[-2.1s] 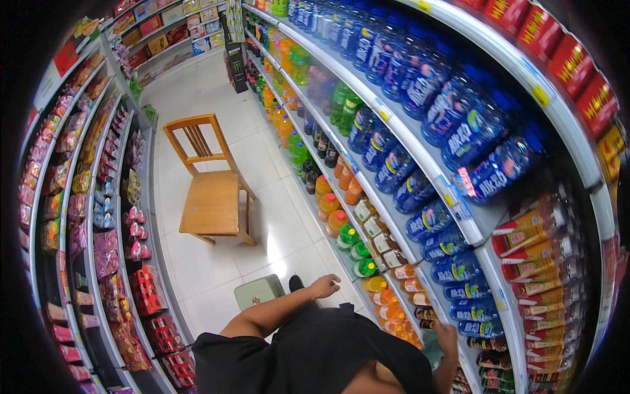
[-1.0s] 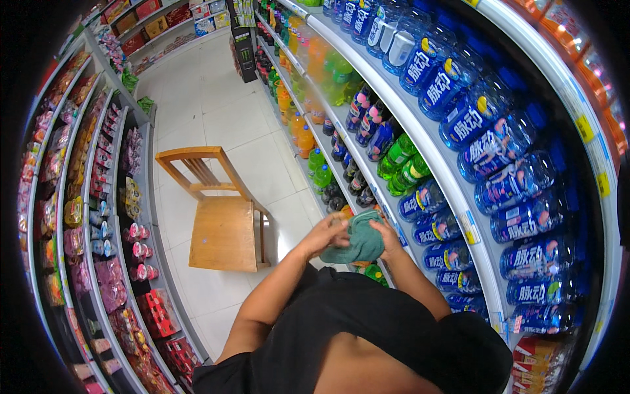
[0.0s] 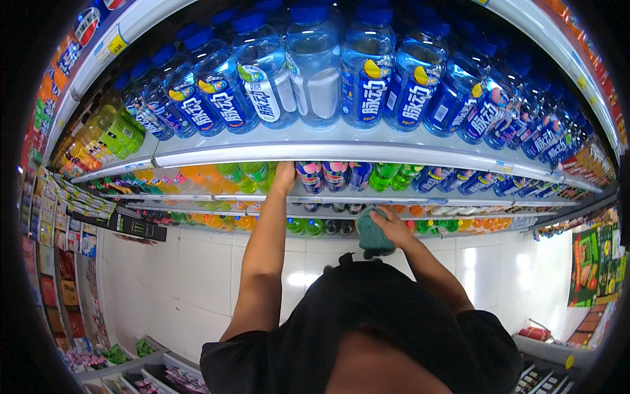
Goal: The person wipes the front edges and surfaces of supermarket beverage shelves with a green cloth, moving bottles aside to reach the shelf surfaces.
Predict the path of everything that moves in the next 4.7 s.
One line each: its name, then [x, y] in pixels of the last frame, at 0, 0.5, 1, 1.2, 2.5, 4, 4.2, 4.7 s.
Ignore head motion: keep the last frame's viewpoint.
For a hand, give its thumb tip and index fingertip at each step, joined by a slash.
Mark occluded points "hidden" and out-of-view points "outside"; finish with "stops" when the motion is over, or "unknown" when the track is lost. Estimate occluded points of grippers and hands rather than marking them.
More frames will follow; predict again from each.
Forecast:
green cloth: [373, 233] [367, 237] [375, 241] [375, 241] [374, 235] [364, 242] stops
left hand: [290, 151]/[297, 151] [324, 178]/[307, 157] [332, 182]/[311, 163] [332, 183]/[312, 163] [374, 235]/[376, 224] [362, 238]/[359, 233] [365, 239]/[362, 233] [367, 238]/[367, 234]
right hand: [371, 213]/[371, 211] [362, 219]/[365, 212] [370, 226]/[374, 219] [371, 227]/[375, 220] [344, 155]/[351, 133] [384, 158]/[383, 146] [408, 156]/[407, 148] [401, 150]/[399, 141]

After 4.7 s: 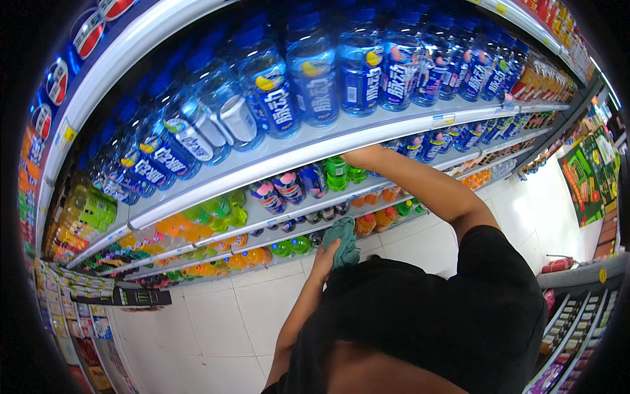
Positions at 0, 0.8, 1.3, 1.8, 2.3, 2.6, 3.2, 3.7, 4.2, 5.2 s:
green cloth: [342, 242] [346, 237] [363, 235] [421, 221] [427, 225] [428, 223] [430, 228] [378, 294] [354, 271] [271, 253]
left hand: [338, 240]/[338, 236] [340, 231]/[340, 229] [358, 229]/[356, 226] [417, 216]/[411, 214] [425, 221]/[418, 220] [427, 216]/[419, 216] [417, 242]/[412, 240] [361, 295]/[370, 285] [304, 368]/[284, 366] outside
right hand: [334, 145]/[330, 138] [360, 139]/[356, 132] [396, 154]/[400, 131] [461, 141]/[470, 124] [445, 134]/[448, 120] [458, 141]/[466, 120] [424, 214]/[420, 213] [380, 296]/[364, 282] [338, 258]/[336, 269] [265, 250]/[258, 238]

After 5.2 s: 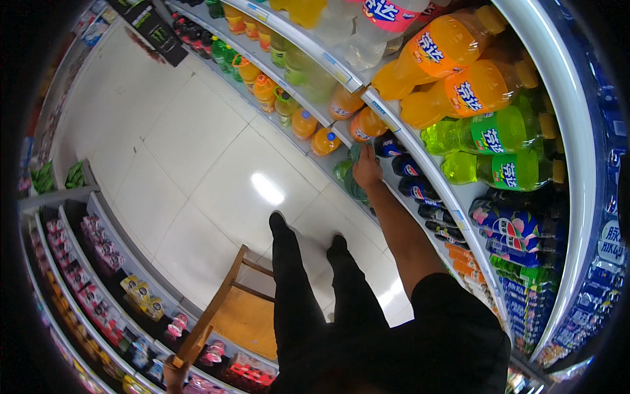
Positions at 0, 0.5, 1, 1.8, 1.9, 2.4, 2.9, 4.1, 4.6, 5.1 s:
green cloth: [356, 172] [366, 189] [373, 189] [383, 209] [389, 214] [394, 227] [389, 219] [401, 249] [399, 248] [392, 229]
left hand: [187, 361]/[182, 360] [177, 359]/[180, 357] [186, 359]/[182, 355] [187, 359]/[180, 354] [187, 360]/[181, 355] [186, 360]/[177, 351] [258, 291]/[267, 269] [429, 209]/[432, 193] [458, 218]/[462, 209] [472, 210]/[472, 200]
right hand: [356, 163]/[365, 145] [371, 178]/[379, 171] [379, 181]/[388, 165] [385, 202]/[395, 186] [389, 210]/[400, 192] [398, 221]/[405, 206] [397, 212]/[408, 200] [400, 227]/[404, 214] [399, 226]/[405, 212] [403, 214]/[412, 200]

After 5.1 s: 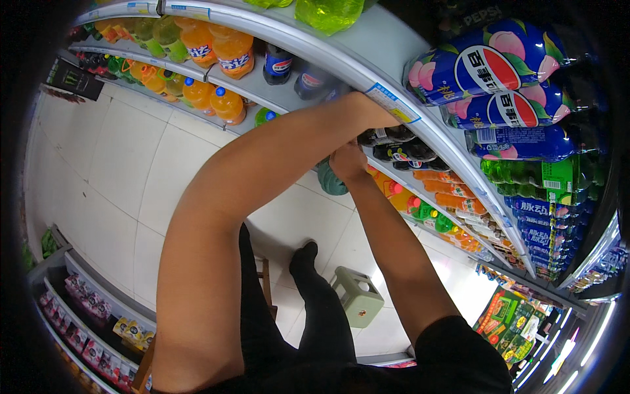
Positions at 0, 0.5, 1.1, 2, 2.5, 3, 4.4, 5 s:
green cloth: [330, 176] [335, 176] [353, 194] [391, 206] [387, 203] [418, 221] [256, 126] [292, 211]
left hand: [419, 104]/[415, 93] [385, 85]/[383, 67] [364, 157]/[378, 137] [335, 166]/[345, 147] [331, 166]/[340, 145] [335, 168]/[346, 146] [224, 267]/[225, 251] [246, 134]/[242, 109]
right hand: [336, 153]/[343, 131] [336, 164]/[342, 141] [356, 181]/[366, 156] [395, 197]/[403, 177] [395, 192]/[400, 178] [426, 211]/[434, 198] [260, 104]/[265, 97] [284, 198]/[276, 187]

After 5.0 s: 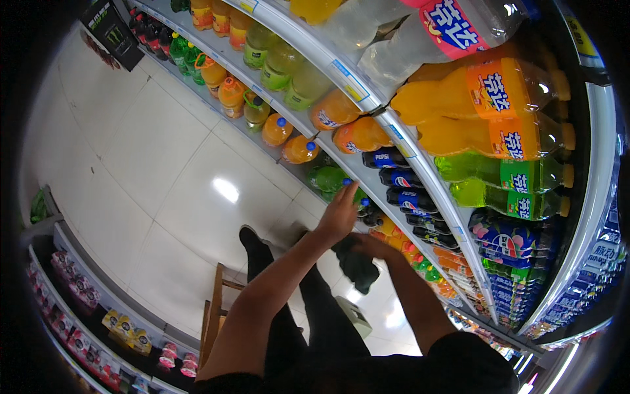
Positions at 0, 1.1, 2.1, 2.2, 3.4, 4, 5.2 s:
green cloth: [356, 263] [369, 296] [333, 186] [334, 187] [356, 211] [323, 187] [297, 159]
left hand: [350, 206]/[352, 184] [393, 187]/[393, 168] [301, 259]/[303, 250] [300, 265]/[301, 256] [299, 272]/[303, 262] [292, 274]/[295, 264] [237, 266]/[241, 254]
right hand: [353, 253]/[344, 240] [368, 287]/[361, 273] [343, 173]/[348, 162] [342, 172]/[347, 161] [362, 197]/[368, 187] [328, 170]/[333, 154] [305, 143]/[320, 126]

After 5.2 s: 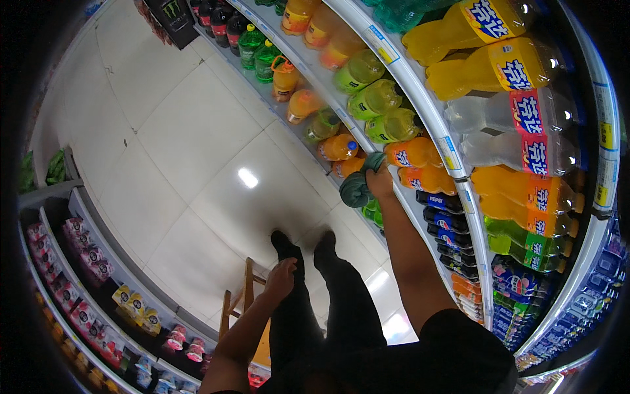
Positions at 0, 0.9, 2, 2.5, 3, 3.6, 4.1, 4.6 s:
green cloth: [358, 182] [363, 191] [348, 176] [348, 170] [348, 175] [361, 194] [322, 147] [309, 126]
left hand: [289, 271]/[294, 261] [314, 209]/[320, 194] [339, 124]/[333, 115] [340, 127]/[333, 115] [342, 128]/[336, 121] [347, 122]/[327, 111] [332, 112]/[322, 109] [232, 184]/[232, 181]
right hand: [369, 170]/[383, 156] [370, 176]/[382, 163] [354, 160]/[369, 149] [354, 161]/[370, 142] [354, 161]/[368, 144] [366, 176]/[382, 165] [323, 126]/[334, 111] [311, 103]/[324, 89]

